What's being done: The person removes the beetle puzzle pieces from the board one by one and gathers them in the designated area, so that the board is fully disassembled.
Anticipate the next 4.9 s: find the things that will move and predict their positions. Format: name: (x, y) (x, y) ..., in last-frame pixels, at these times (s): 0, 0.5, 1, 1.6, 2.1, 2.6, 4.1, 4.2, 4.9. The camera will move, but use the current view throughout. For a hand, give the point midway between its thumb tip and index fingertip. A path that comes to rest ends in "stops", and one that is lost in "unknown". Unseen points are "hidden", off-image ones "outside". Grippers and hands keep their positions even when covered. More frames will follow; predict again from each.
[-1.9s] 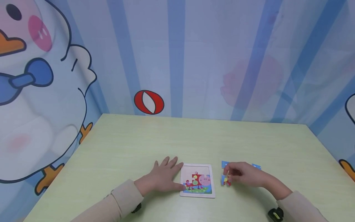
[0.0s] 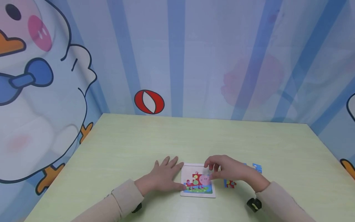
right hand: (204, 168) (195, 171) (193, 174) (194, 175) (195, 175) (195, 175) (196, 170) stops

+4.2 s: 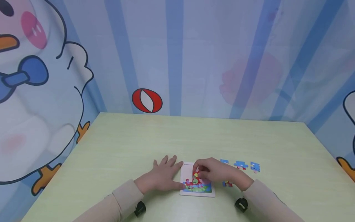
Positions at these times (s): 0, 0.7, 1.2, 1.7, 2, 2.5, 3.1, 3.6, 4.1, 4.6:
red spotted puzzle piece: (196, 178) (197, 178) (209, 172) (234, 172) (244, 177) (245, 182) stops
right hand: (194, 169) (196, 170) (207, 165) (230, 163) (236, 168) (237, 172) (238, 172) (237, 171) (232, 164) (219, 162)

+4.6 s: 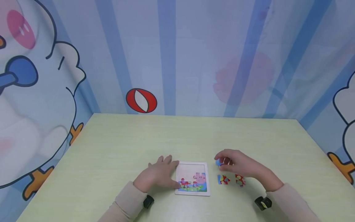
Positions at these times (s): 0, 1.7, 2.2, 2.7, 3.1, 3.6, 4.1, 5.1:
pink beetle face puzzle piece: (200, 177) (200, 177) (200, 177) (200, 176) (200, 177) (200, 177) (204, 175) (244, 172)
right hand: (214, 160) (196, 174) (196, 174) (196, 173) (197, 173) (198, 173) (202, 171) (235, 168)

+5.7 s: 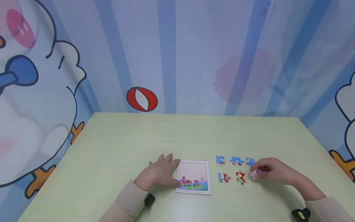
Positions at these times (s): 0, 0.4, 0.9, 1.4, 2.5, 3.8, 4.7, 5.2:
right hand: (247, 169) (246, 172) (245, 172) (245, 172) (240, 163) (187, 175) (183, 179) (184, 179)

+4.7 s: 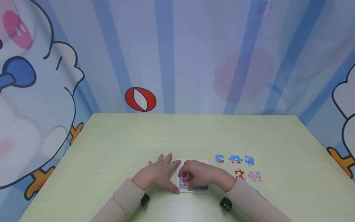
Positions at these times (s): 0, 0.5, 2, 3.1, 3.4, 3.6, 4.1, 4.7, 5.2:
blue, green and red corner puzzle piece: (184, 183) (184, 182) (184, 182) (205, 175) (215, 178) (220, 182) (224, 193) (226, 196) (226, 196)
right hand: (183, 178) (184, 178) (184, 179) (201, 170) (211, 172) (215, 176) (219, 186) stops

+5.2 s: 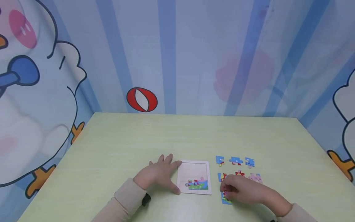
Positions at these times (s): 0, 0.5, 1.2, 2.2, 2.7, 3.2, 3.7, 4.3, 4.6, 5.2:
green and blue edge puzzle piece: (193, 185) (193, 185) (193, 185) (192, 185) (192, 185) (192, 185) (192, 185) (201, 183) (212, 185) (232, 193)
right hand: (219, 188) (210, 178) (192, 175) (191, 181) (191, 181) (190, 181) (189, 179) (199, 176) (209, 177) (226, 183)

